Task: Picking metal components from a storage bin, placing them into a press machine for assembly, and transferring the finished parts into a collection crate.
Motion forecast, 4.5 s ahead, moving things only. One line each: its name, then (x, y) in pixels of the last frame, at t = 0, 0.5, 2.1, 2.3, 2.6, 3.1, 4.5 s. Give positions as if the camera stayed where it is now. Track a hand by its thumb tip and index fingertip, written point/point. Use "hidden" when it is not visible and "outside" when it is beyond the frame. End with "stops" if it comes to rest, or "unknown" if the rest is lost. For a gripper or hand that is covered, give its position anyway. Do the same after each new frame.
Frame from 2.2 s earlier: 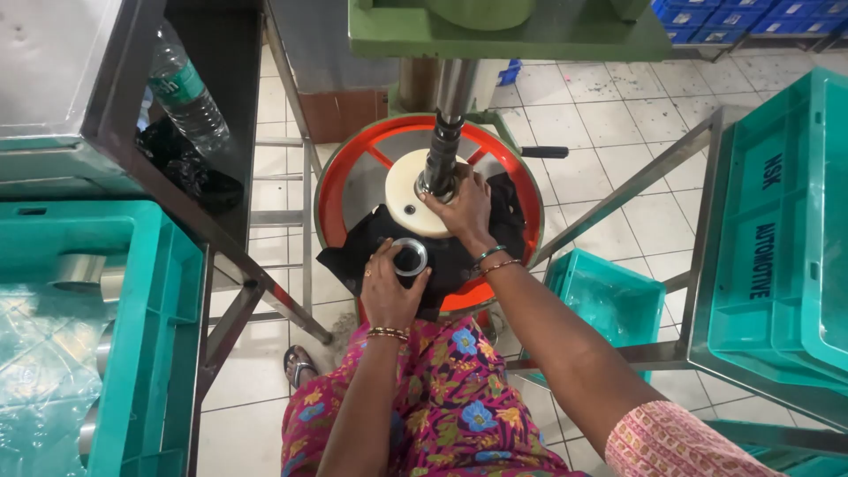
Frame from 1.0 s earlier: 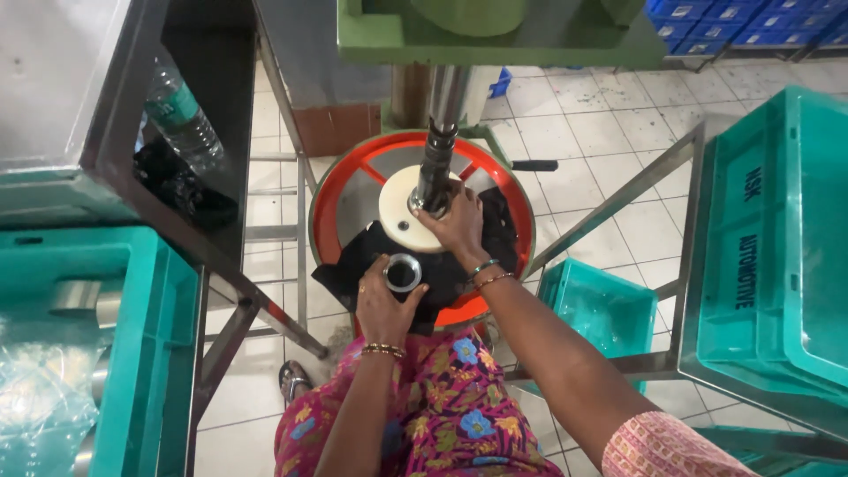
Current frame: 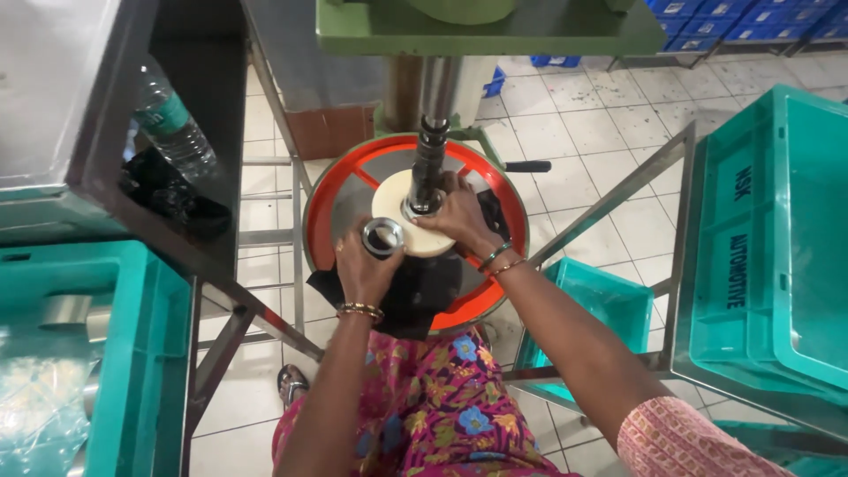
shiny steel ring sleeve: (420, 208) (461, 212) (772, 333) (769, 323) (791, 343) stops
shiny steel ring sleeve: (382, 237) (415, 208) (417, 206) (417, 206) (417, 206) (386, 200) (400, 212)
shiny steel ring sleeve: (66, 311) (66, 311) (66, 311) (66, 311) (66, 311) (66, 311) outside
left hand: (404, 250)/(370, 218) (433, 224)/(400, 184) unknown
right hand: (416, 226)/(431, 190) (452, 225)/(476, 192) (778, 315)/(764, 305) (769, 307)/(751, 301) (796, 283)/(817, 257) (397, 222)/(406, 177) (395, 230)/(412, 179)

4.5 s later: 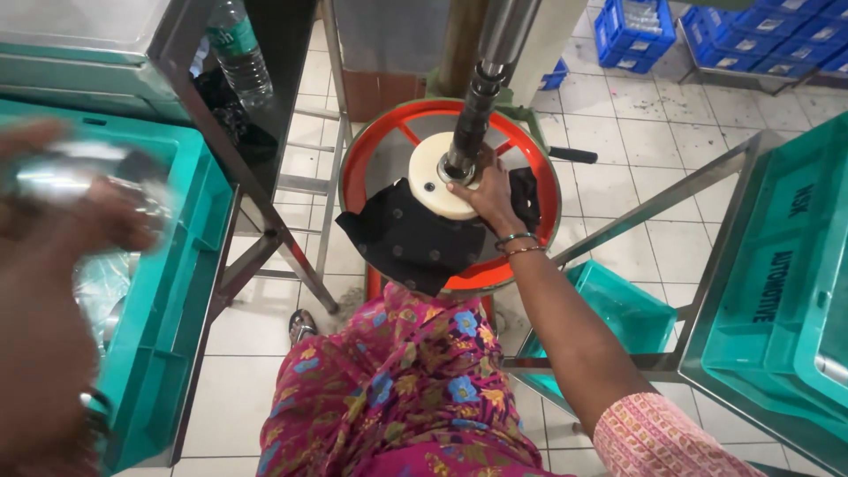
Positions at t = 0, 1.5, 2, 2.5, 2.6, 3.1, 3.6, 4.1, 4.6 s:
shiny steel ring sleeve: (93, 192) (433, 237) stops
left hand: (121, 217)/(131, 208) (450, 253)/(427, 222) stops
right hand: (447, 188)/(474, 141) (457, 184)/(492, 141) (455, 185)/(486, 144) (458, 185)/(483, 141) (458, 186)/(484, 141) (458, 183)/(484, 147) stops

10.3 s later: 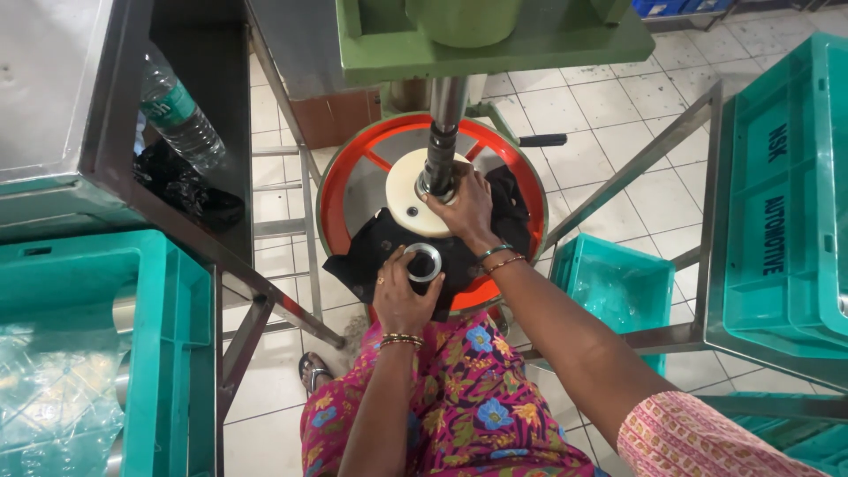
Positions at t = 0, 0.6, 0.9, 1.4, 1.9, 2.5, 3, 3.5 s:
shiny steel ring sleeve: (435, 188) (434, 187) (435, 187) (437, 187) (437, 188) (434, 190) (434, 189) (452, 204)
shiny steel ring sleeve: (421, 262) (422, 261) (422, 262) (424, 261) (424, 262) (416, 263) (385, 223) (403, 206)
left hand: (440, 274)/(412, 254) (440, 274)/(412, 253) (441, 275)/(412, 254) (442, 275)/(414, 254) (443, 275)/(413, 253) (436, 273)/(396, 246) (409, 235)/(369, 207) (422, 222)/(391, 186)
right hand: (426, 198)/(448, 166) (426, 198)/(450, 167) (426, 198)/(452, 168) (425, 200)/(442, 175) (428, 199)/(451, 168) (425, 209)/(449, 159) (431, 207)/(451, 164) (447, 223)/(464, 181)

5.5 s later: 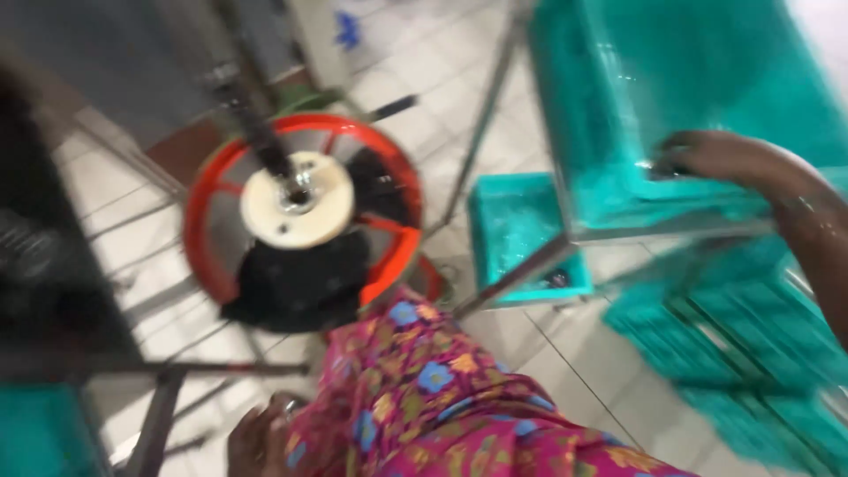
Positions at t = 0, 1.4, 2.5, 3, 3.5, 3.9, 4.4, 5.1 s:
shiny steel ring sleeve: (669, 167) hidden (667, 188) stops
shiny steel ring sleeve: outside outside hidden (286, 281) (298, 283) stops
left hand: (277, 425)/(257, 414) outside unknown
right hand: (653, 170)/(658, 154) (298, 213)/(280, 167) (291, 215)/(281, 162) (296, 219)/(289, 165) stops

